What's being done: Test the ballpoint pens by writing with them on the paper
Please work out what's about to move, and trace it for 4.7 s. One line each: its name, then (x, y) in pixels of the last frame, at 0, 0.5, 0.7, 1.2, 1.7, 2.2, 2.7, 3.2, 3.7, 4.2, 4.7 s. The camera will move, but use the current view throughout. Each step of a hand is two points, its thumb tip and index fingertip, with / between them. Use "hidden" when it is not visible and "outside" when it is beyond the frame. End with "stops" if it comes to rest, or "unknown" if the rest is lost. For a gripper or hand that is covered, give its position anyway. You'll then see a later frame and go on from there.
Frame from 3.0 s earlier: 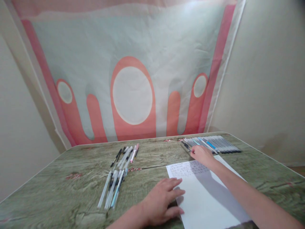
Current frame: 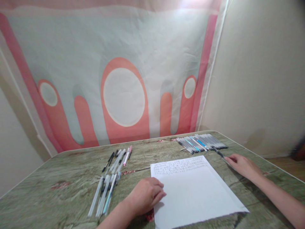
clear pen with black grip: (223, 156) (220, 162) stops
white and pink pen body: (126, 158) (126, 158) (126, 158) (128, 160) (129, 162) (131, 164) (139, 162) (152, 163) (154, 162) stops
dark ink refill: hidden hidden hidden hidden hidden (133, 161) (141, 158) (157, 158) (165, 150) (165, 151) (160, 151)
left hand: (165, 195)/(164, 199) (159, 188)/(159, 186) (141, 169)/(142, 167) (127, 157)/(126, 158) (128, 161)/(127, 160) (129, 171)/(128, 169) (138, 168)/(137, 167) (154, 167)/(155, 169) (156, 167)/(154, 168) (156, 167)/(155, 168) (156, 165)/(158, 165)
right hand: (226, 158)/(230, 162) (181, 165)/(180, 165) (163, 164)/(163, 165) (157, 166)/(155, 168) (156, 167)/(155, 169) (156, 168)/(155, 169) (156, 166)/(155, 169) (160, 155)/(158, 160) (169, 148)/(168, 149) (169, 149)/(167, 151) (157, 161)/(158, 162)

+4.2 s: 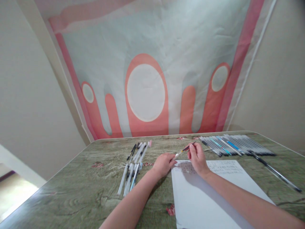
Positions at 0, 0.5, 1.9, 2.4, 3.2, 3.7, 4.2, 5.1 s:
dark ink refill: (187, 148) (182, 147) (183, 144) (173, 149) (172, 152) hidden hidden hidden
pink pen end piece: (150, 144) (150, 144) (153, 141) (162, 144) (165, 144) (168, 146) stops
left hand: (176, 162)/(175, 163) (177, 160)/(178, 161) (156, 142)/(154, 142) (165, 145)/(164, 145) (167, 146)/(166, 146) (171, 148)/(171, 146) stops
right hand: (192, 146)/(189, 148) (178, 157)/(179, 158) (181, 153)/(182, 155) (178, 157)/(177, 158) (177, 158)/(177, 161) (178, 155)/(177, 154) (178, 155)/(178, 155) (181, 153)/(178, 153)

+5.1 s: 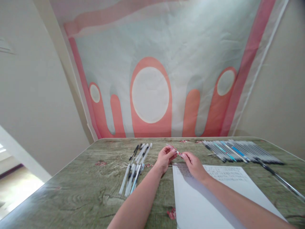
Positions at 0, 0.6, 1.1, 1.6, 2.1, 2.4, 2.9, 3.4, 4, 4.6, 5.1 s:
white and pink pen body: (180, 155) (182, 156) (183, 156) (181, 154) (180, 155) (180, 155) (179, 154) (182, 153) (185, 147) (196, 148) (195, 151)
pink pen end piece: (172, 149) (172, 149) (172, 148) (172, 149) (172, 149) (173, 149) (172, 149) (171, 148) (174, 147) (182, 146) (184, 151)
left hand: (175, 151)/(174, 149) (176, 151)/(174, 150) (175, 151)/(174, 149) (175, 151)/(174, 149) (171, 147)/(173, 148) (172, 148)/(173, 148) (169, 146)/(171, 146) (168, 147)/(169, 145) (169, 147)/(171, 146) (177, 150)/(180, 147) (174, 158)/(173, 156)
right hand: (183, 156)/(181, 156) (181, 158)/(182, 155) (182, 158)/(182, 155) (182, 157)/(181, 156) (182, 157)/(180, 157) (183, 156)/(181, 161) (182, 156)/(180, 158) (189, 150)/(181, 150) (195, 147)/(188, 144) (191, 145)/(186, 146) (183, 153)/(182, 152)

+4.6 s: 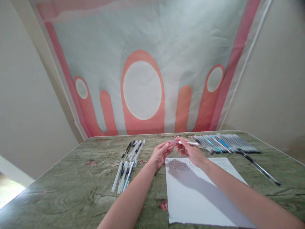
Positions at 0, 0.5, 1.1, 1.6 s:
white and pink pen body: (187, 143) (186, 146) (183, 150) (179, 152)
left hand: (169, 145)/(172, 143) (166, 154)/(165, 152) (167, 156)/(164, 151) (166, 157)/(165, 151)
right hand: (182, 140)/(177, 142) (174, 149)/(174, 147) (171, 153)/(172, 155) (170, 156)/(172, 159)

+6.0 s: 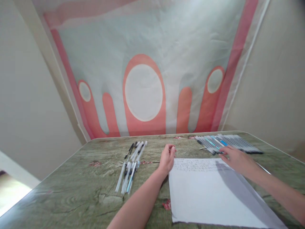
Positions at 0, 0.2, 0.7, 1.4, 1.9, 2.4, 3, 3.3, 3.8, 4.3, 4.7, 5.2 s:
translucent pen barrel: (142, 149) (142, 149) hidden hidden hidden (160, 156) (153, 145) (149, 144) (151, 144) (164, 148) (161, 146) (162, 144)
thin ink refill: hidden hidden hidden hidden hidden (164, 147) (169, 147) (165, 149) (163, 150) (181, 160) (177, 146) (171, 142)
left hand: (174, 149)/(175, 147) (163, 148)/(164, 146) (139, 148)/(140, 149) (143, 151)/(143, 150) (147, 155)/(146, 153) (162, 152)/(163, 153) (150, 142)/(152, 143) (144, 143)/(147, 142) (149, 142)/(151, 142) (164, 145)/(164, 147) (160, 145)/(161, 146) (157, 145)/(160, 144)

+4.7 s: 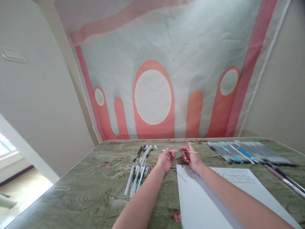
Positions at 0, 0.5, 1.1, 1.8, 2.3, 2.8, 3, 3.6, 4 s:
thin ink refill: (187, 151) (181, 147) hidden hidden hidden hidden hidden hidden hidden
small dark pen tip: hidden hidden hidden hidden (154, 148) (179, 143) (178, 146) stops
left hand: (169, 149)/(170, 150) (166, 149)/(169, 148) (165, 148)/(168, 151) (161, 147)/(163, 149) (161, 148)/(164, 149) (162, 147)/(164, 147) stops
right hand: (189, 143)/(181, 149) (188, 144)/(181, 150) (177, 146)/(175, 150) (151, 151)/(152, 150) (154, 149)/(155, 148) (181, 146)/(179, 144) (180, 148)/(178, 146) stops

